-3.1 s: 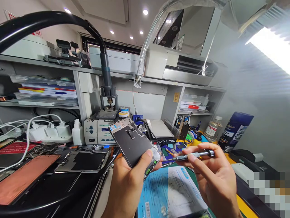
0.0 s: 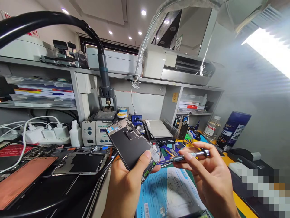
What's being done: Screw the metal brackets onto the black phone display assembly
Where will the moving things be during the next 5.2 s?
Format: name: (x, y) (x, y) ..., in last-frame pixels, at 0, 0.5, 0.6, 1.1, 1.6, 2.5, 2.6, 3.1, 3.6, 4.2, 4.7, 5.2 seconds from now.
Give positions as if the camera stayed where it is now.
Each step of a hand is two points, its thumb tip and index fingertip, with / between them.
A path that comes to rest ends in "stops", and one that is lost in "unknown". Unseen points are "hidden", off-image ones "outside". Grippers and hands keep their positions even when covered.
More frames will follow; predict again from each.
left hand: (152, 149)/(149, 146) (152, 149)/(149, 147) (152, 149)/(150, 147) (151, 148)/(151, 148) (151, 149)/(150, 149) (151, 148)/(149, 146) (151, 148)/(149, 147) (153, 149)/(149, 147) (152, 150)/(150, 151) stops

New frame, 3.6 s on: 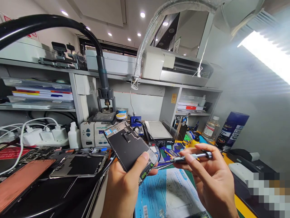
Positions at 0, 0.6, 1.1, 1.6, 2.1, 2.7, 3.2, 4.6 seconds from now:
black phone display assembly: (129, 148) (129, 148) (129, 149) (132, 151) (136, 154) (136, 155) (140, 158) (164, 174)
silver precision screwdriver: (186, 158) (186, 158) (185, 158) (181, 157) (177, 159) (180, 160) (179, 161) (196, 198)
left hand: (151, 152)/(149, 152) (153, 151)/(149, 150) (154, 153)/(151, 153) (152, 152)/(151, 151) (150, 155)/(150, 155) (147, 157)/(152, 156) (146, 158)/(152, 160) (170, 177)/(166, 170)
right hand: (188, 151)/(197, 146) (188, 151)/(196, 146) (186, 152)/(195, 146) (184, 149)/(188, 143) (180, 153)/(182, 143) (182, 153)/(188, 142) (184, 152)/(185, 140) (175, 167)/(175, 177)

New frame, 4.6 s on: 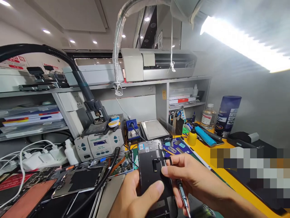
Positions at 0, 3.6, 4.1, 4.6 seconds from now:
black phone display assembly: (154, 177) (153, 176) (146, 184) (146, 195)
silver precision screwdriver: (184, 197) hidden (168, 203) (174, 215)
right hand: (160, 169)/(165, 177) (154, 186)/(153, 188) (155, 183)/(163, 191) (153, 187)/(163, 194)

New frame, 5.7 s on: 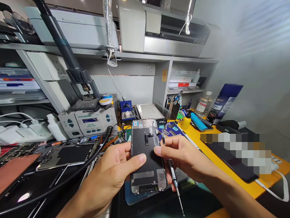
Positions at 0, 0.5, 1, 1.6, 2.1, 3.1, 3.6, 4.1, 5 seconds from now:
black phone display assembly: (147, 155) (148, 159) (148, 159) (149, 158) (150, 152) (154, 147) stops
silver precision screwdriver: (174, 179) (178, 181) (181, 181) (181, 180) (179, 176) (179, 170) (181, 169) (180, 168) (183, 169)
left hand: (150, 159)/(152, 137) (148, 155)/(155, 139) (148, 156)/(154, 138) (151, 154)/(159, 139) (156, 153)/(156, 139) (156, 154)/(160, 158) (151, 157)/(148, 178) (150, 157)/(149, 176) (154, 153)/(162, 166)
right hand: (154, 152)/(161, 159) (157, 153)/(163, 165) (158, 156)/(162, 164) (159, 152)/(164, 161) (158, 148)/(166, 158) (160, 143)/(169, 152) (162, 146)/(172, 151) (161, 147)/(172, 151) (163, 143)/(173, 150)

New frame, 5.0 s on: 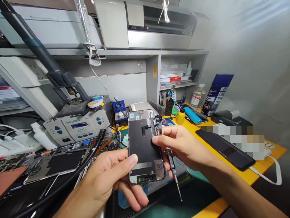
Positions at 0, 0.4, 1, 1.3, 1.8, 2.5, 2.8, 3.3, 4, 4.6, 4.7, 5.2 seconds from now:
black phone display assembly: (145, 145) (145, 146) (141, 151) (140, 151) (137, 152) (137, 153) (136, 153) (132, 143) (132, 147) (130, 149) (130, 149) (132, 145)
silver precision screwdriver: (173, 168) (174, 170) (170, 167) (169, 165) (167, 167) (166, 169) (165, 169) (165, 184) (171, 182) (168, 178) (168, 178) (170, 184)
left hand: (142, 153)/(153, 165) (144, 156)/(155, 164) (136, 152)/(140, 175) (136, 154)/(145, 188) (134, 154)/(146, 185) (137, 156)/(144, 180) (137, 156)/(142, 187) (139, 151)/(146, 151) (135, 151)/(131, 162) (134, 153)/(126, 161) (134, 152)/(126, 161) (131, 149)/(126, 169)
right hand: (151, 141)/(163, 148) (152, 141)/(162, 148) (149, 140)/(156, 152) (148, 140)/(152, 153) (147, 141)/(154, 152) (145, 145)/(152, 155) (145, 144)/(150, 154) (142, 154)/(149, 164) (142, 157)/(151, 164) (140, 154)/(150, 165) (139, 154)/(151, 165) (148, 150)/(155, 166)

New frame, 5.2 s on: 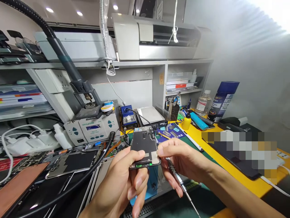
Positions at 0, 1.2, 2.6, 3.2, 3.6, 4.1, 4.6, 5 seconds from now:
black phone display assembly: (145, 147) (130, 145) (138, 142) (141, 150) (136, 144) (107, 135) (127, 146) (132, 151)
silver precision screwdriver: (180, 183) (161, 139) (169, 132) (170, 131) (168, 133) (170, 138) (172, 138) (175, 143)
left hand: (143, 150)/(141, 168) (138, 147)/(124, 134) (138, 156)/(140, 157) (142, 166)/(143, 169) (130, 155)/(136, 150) (103, 144)/(104, 134) (129, 148)/(131, 140) (136, 151)/(139, 144)
right hand: (159, 152)/(165, 167) (165, 128)/(165, 118) (172, 123)/(174, 115) (174, 122)/(175, 115) (172, 124)/(172, 113) (168, 130)/(170, 129) (172, 130)/(176, 130) (171, 137)/(181, 137)

